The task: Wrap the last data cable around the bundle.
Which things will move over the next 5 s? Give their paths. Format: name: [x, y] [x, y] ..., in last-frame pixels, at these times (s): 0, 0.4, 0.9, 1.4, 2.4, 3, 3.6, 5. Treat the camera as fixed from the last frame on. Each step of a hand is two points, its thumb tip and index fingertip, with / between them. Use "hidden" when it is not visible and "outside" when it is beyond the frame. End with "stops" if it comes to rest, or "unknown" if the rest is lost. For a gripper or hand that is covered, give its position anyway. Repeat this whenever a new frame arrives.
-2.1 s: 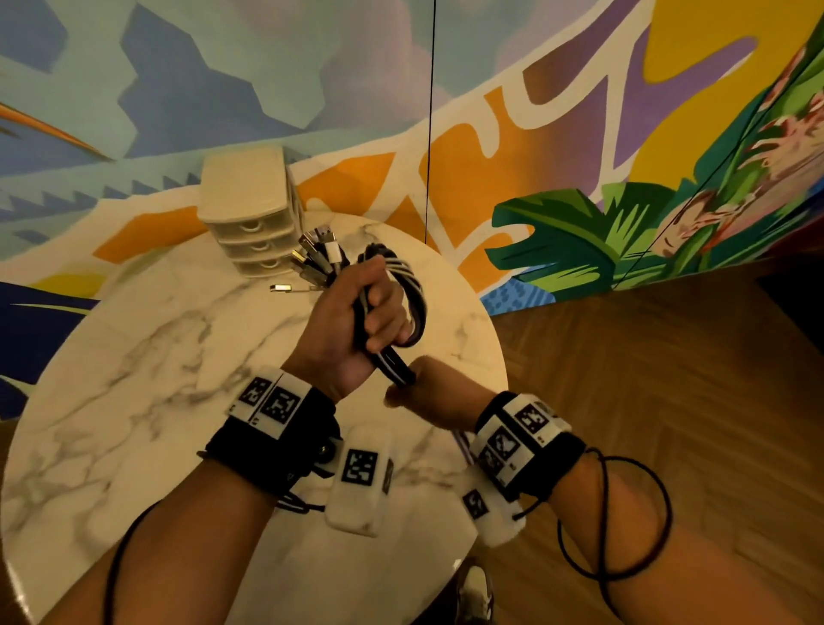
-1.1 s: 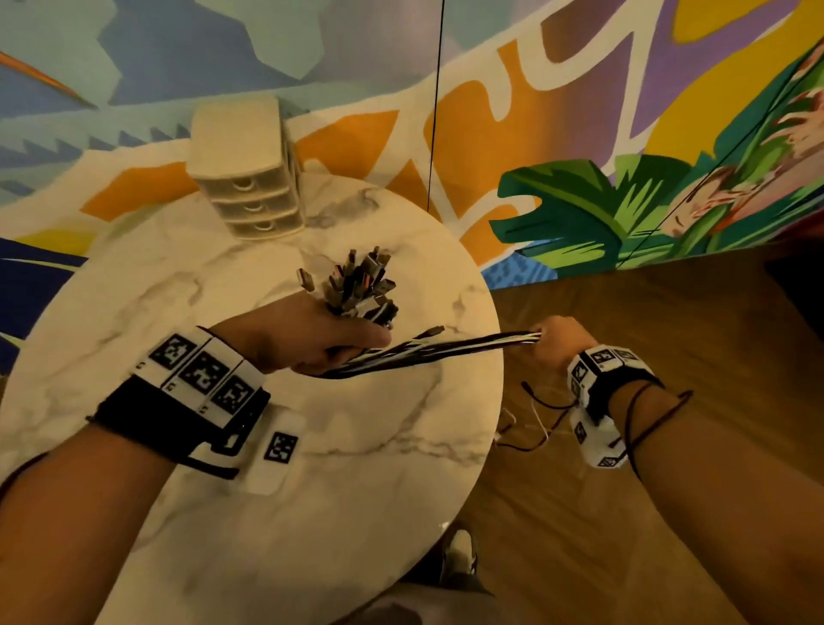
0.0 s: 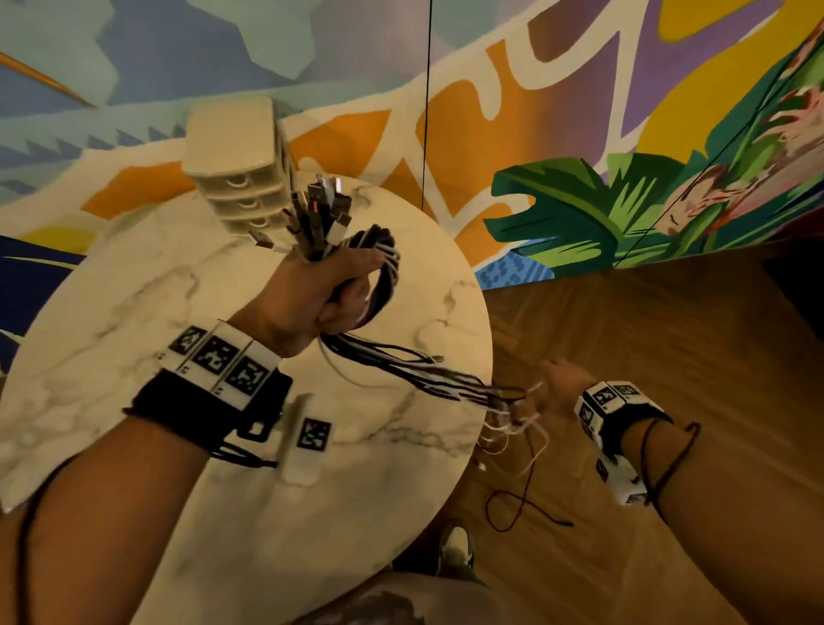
bundle of black and white data cables: [360, 277] [366, 266] [331, 266] [326, 262] [360, 346] [342, 264] [338, 249] [373, 318]
left hand: [378, 256]/[342, 302] [379, 230]/[362, 280] [330, 211]/[326, 255] [314, 212]/[289, 271] [349, 395]/[336, 376] [344, 297]/[347, 287] [362, 268]/[348, 285] [382, 348]/[381, 342]
right hand: [533, 405]/[531, 370] [343, 367]/[362, 330] [372, 334]/[369, 315] [385, 330]/[404, 371] [373, 275]/[410, 304] [373, 243]/[382, 284] [363, 257]/[364, 283] [411, 317]/[427, 327]

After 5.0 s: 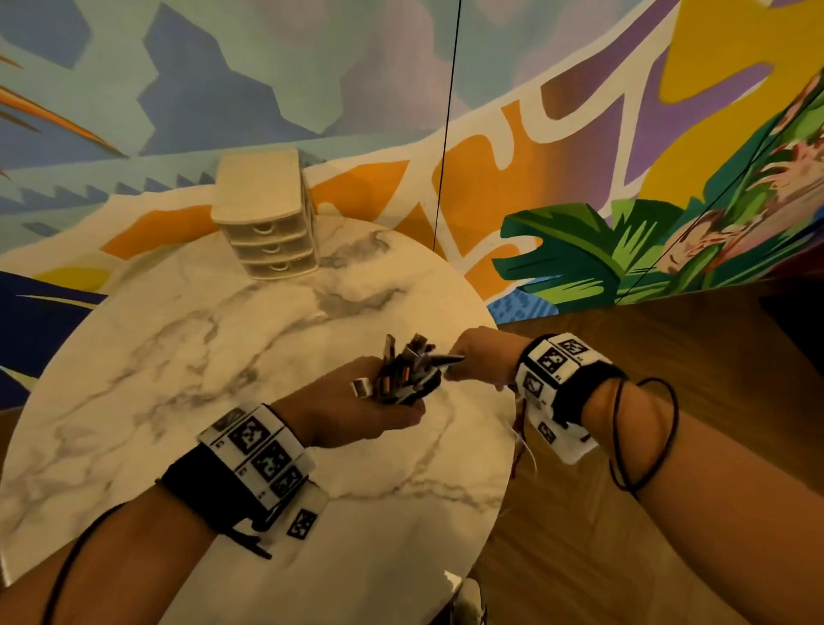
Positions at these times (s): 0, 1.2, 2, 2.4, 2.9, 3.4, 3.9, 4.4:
bundle of black and white data cables: [409, 374] [353, 278] [369, 296] [367, 300] [377, 309] [386, 323] [382, 323] [362, 286]
left hand: [428, 410]/[422, 401] [389, 282]/[390, 289] [377, 308]/[386, 318] [369, 296]/[387, 290] [385, 287]/[394, 301] [391, 313]/[405, 303] [381, 319]/[390, 313] [352, 284]/[362, 277]
right hand: [444, 370]/[459, 380] [417, 252]/[401, 259] [365, 279]/[380, 268] [387, 287]/[385, 263] [387, 271]/[390, 274] [396, 291]/[408, 286] [403, 301]/[404, 300] [381, 425]/[398, 438]

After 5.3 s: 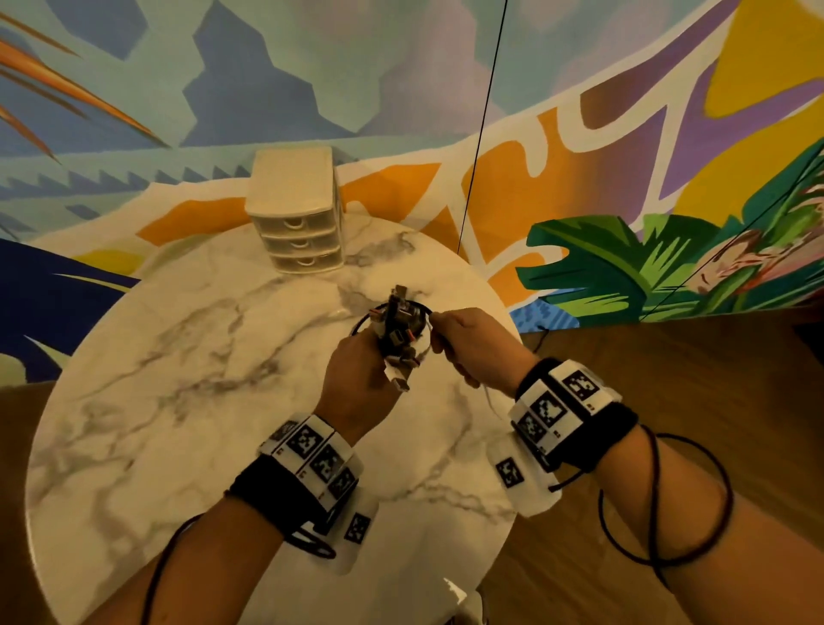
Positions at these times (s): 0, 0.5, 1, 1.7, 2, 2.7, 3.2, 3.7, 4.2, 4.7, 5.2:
bundle of black and white data cables: [398, 331] [389, 303] [396, 364] [375, 322] [380, 330] [403, 362] [382, 344] [388, 352] [390, 354] [374, 320] [395, 380]
left hand: [404, 356]/[412, 347] [401, 304]/[402, 320] [397, 371]/[370, 387] [388, 351]/[389, 332] [388, 319]/[401, 318] [393, 364]/[394, 365] [378, 344]/[364, 352] [386, 351]/[380, 354] [398, 359]/[405, 355] [381, 331]/[370, 332] [383, 386]/[376, 399]
right hand: [431, 310]/[437, 352] [386, 343]/[384, 390] [425, 376]/[451, 387] [412, 311]/[417, 353] [400, 330]/[400, 372] [441, 376]/[464, 402] [457, 318]/[447, 342] [423, 319]/[416, 357] [406, 330]/[390, 355] [456, 349]/[469, 368] [453, 342]/[472, 362]

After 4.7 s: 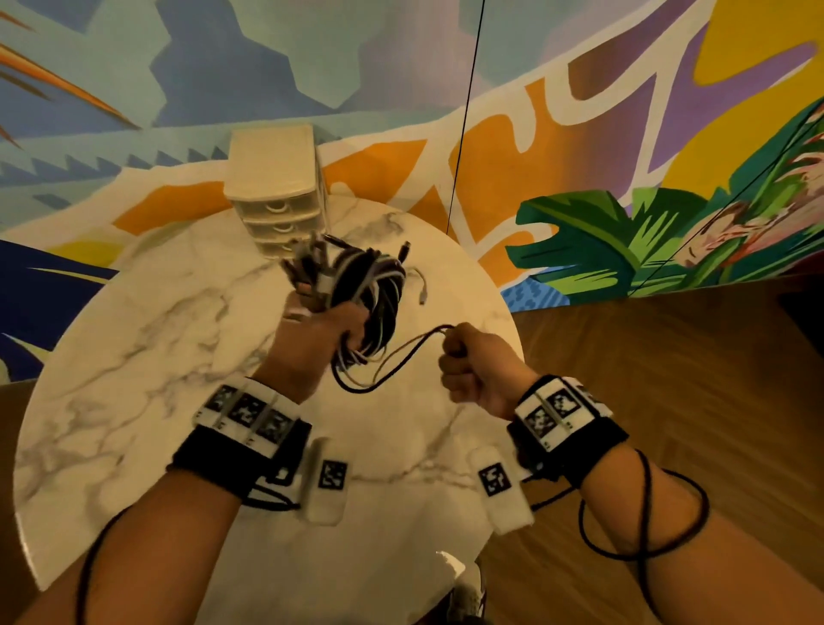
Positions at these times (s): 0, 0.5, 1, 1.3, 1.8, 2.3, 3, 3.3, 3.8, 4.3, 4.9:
bundle of black and white data cables: [363, 303] [386, 363] [384, 356] [381, 339] [385, 333] [390, 331] [389, 337] [396, 332] [381, 327] [366, 315] [292, 315]
left hand: [370, 314]/[359, 315] [374, 369]/[367, 384] [387, 361]/[363, 382] [373, 336]/[359, 352] [380, 327]/[383, 340] [383, 323]/[374, 340] [385, 336]/[373, 365] [392, 328]/[400, 338] [381, 322]/[383, 312] [371, 306]/[359, 297] [294, 305]/[287, 300]
right hand: [447, 330]/[462, 348] [444, 322]/[464, 343] [434, 324]/[435, 357] [449, 315]/[438, 341] [436, 323]/[420, 338] [428, 323]/[418, 350] [396, 331]/[406, 352] [401, 321]/[455, 301] [386, 312]/[404, 289] [367, 311]/[395, 267] [295, 313]/[312, 262]

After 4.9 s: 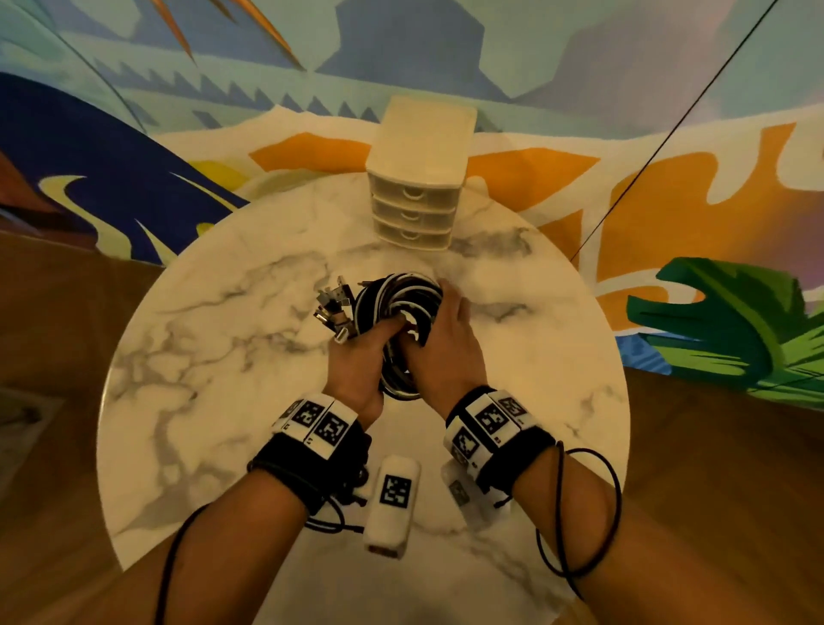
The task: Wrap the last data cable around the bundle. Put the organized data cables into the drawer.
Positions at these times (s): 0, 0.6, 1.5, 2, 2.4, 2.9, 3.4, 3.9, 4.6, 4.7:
bundle of black and white data cables: [398, 329] [327, 295] [338, 298] [348, 311] [356, 297] [368, 294] [375, 289] [310, 244] [374, 267] [385, 272]
small translucent plastic drawer: [412, 237] [412, 237] [412, 237] [412, 237] [412, 237] [412, 237] [412, 237] [408, 235] [402, 284] [407, 287]
left hand: [405, 320]/[397, 309] [322, 289]/[324, 283] [335, 292]/[334, 283] [349, 303]/[345, 292] [357, 287]/[354, 277] [376, 296]/[369, 290] [375, 290]/[373, 272] [311, 244]/[302, 231] [378, 268]/[376, 259] [387, 272]/[386, 262]
right hand: [402, 329]/[437, 276] [366, 252]/[358, 250] [372, 281]/[372, 276] [372, 318]/[373, 315] [373, 290]/[399, 265] [387, 282]/[395, 276] [371, 282]/[384, 277] [392, 269]/[404, 226] [368, 351]/[380, 309] [369, 360]/[381, 315]

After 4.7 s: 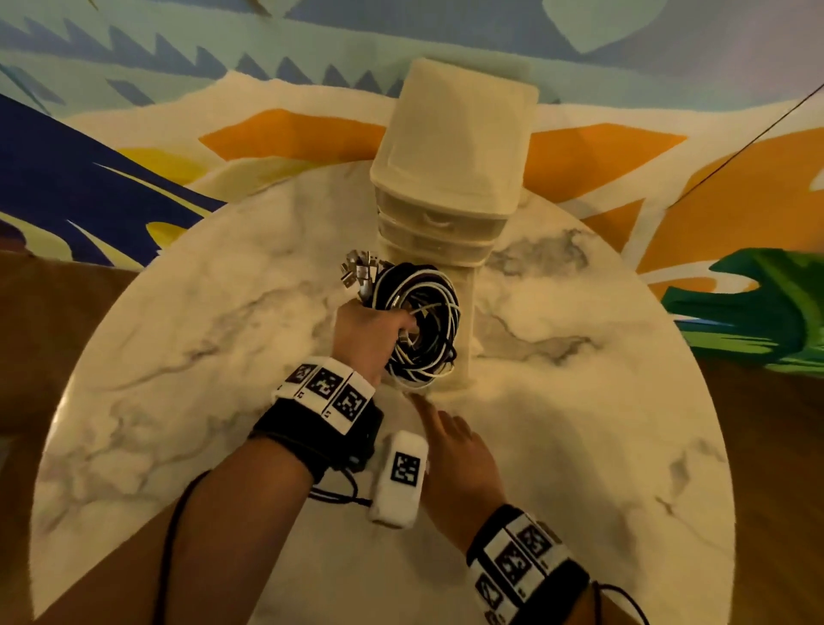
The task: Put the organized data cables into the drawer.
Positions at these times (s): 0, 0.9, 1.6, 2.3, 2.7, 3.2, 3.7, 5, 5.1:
bundle of black and white data cables: [416, 322] [447, 361] [448, 356] [450, 365] [453, 368] [450, 342] [449, 335] [429, 303] [429, 301]
small translucent plastic drawer: [445, 338] [442, 337] [442, 337] [442, 337] [442, 337] [442, 337] [445, 338] [428, 306] [427, 305]
left hand: [418, 323]/[414, 307] [428, 315]/[406, 288] [428, 318]/[417, 288] [431, 314]/[415, 292] [439, 313]/[404, 277] [434, 322]/[416, 277] [425, 307]/[410, 272] [413, 282]/[399, 258] [418, 294]/[409, 260]
right hand: [404, 446]/[412, 380] [401, 293]/[371, 275] [394, 285]/[403, 275] [405, 287]/[406, 291] [410, 281]/[408, 275] [433, 275]/[410, 262] [473, 320]/[501, 300] [399, 368]/[438, 271] [400, 362]/[437, 271]

